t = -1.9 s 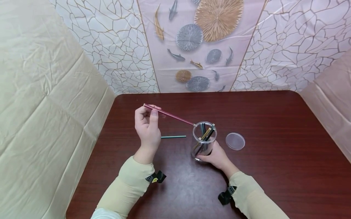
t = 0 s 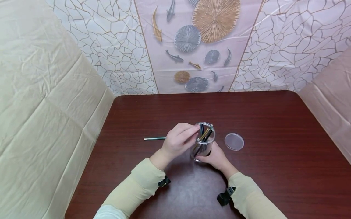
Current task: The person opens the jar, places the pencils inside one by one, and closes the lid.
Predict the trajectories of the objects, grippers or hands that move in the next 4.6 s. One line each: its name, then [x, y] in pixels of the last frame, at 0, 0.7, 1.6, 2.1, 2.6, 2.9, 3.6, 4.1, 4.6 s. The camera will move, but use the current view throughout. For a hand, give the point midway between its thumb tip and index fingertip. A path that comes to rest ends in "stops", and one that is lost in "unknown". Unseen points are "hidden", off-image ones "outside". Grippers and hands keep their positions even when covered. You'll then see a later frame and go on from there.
left hand: [201, 130] [196, 129] [191, 127] [191, 129] [188, 130] [187, 131] [185, 133] [182, 135] [181, 137]

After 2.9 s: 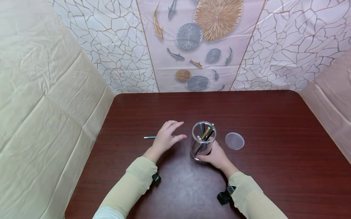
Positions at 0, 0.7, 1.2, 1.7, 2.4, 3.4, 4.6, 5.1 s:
green pencil: [165, 137] [165, 137] [165, 137] [165, 137] [165, 136] [165, 136] [169, 129] [174, 126]
left hand: [188, 130] [186, 132] [183, 134] [182, 136] [180, 138] [180, 136] [179, 124] [179, 119]

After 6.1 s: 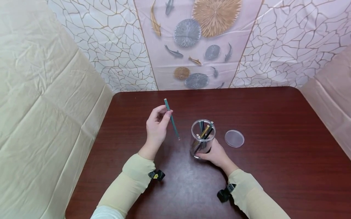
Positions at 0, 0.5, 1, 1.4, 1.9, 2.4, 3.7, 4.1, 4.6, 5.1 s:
green pencil: [172, 119] [172, 114] [169, 110] [169, 110] [182, 116] [193, 124] hidden hidden hidden hidden
left hand: [173, 109] [168, 106] [162, 103] [162, 105] [179, 110] [192, 117] [207, 133] [208, 134] [207, 134] [204, 133]

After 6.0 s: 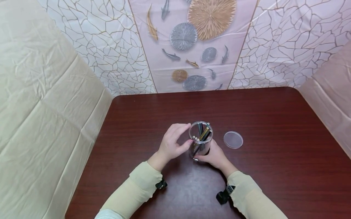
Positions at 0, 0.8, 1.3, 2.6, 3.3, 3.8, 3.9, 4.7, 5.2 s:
left hand: [194, 132] [190, 132] [192, 133] [203, 135] [205, 136] stops
right hand: [200, 145] [199, 146] [199, 147] [198, 147] [197, 147] [206, 147] [211, 144] [231, 137] [230, 138]

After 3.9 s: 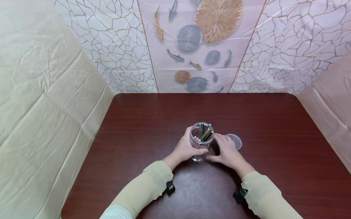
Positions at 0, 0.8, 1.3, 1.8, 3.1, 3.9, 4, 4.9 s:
clear round jar lid: [233, 142] [233, 142] [233, 142] [232, 142] [227, 126] [208, 132] [206, 131] [202, 132]
right hand: [211, 146] [231, 139] [230, 140] [230, 140] [224, 123] [206, 130] [205, 130] [197, 132]

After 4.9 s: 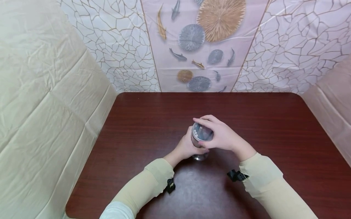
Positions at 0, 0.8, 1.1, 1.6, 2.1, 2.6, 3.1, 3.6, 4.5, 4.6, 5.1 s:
clear round jar lid: [203, 131] [204, 130] [204, 129] [204, 129] [205, 126] [202, 119] [201, 114] [201, 111] [204, 126] [204, 127] [204, 130]
right hand: [199, 131] [205, 132] [205, 131] [204, 130] [206, 126] [203, 119] [203, 115] [203, 112] [205, 127] [205, 127] [204, 131]

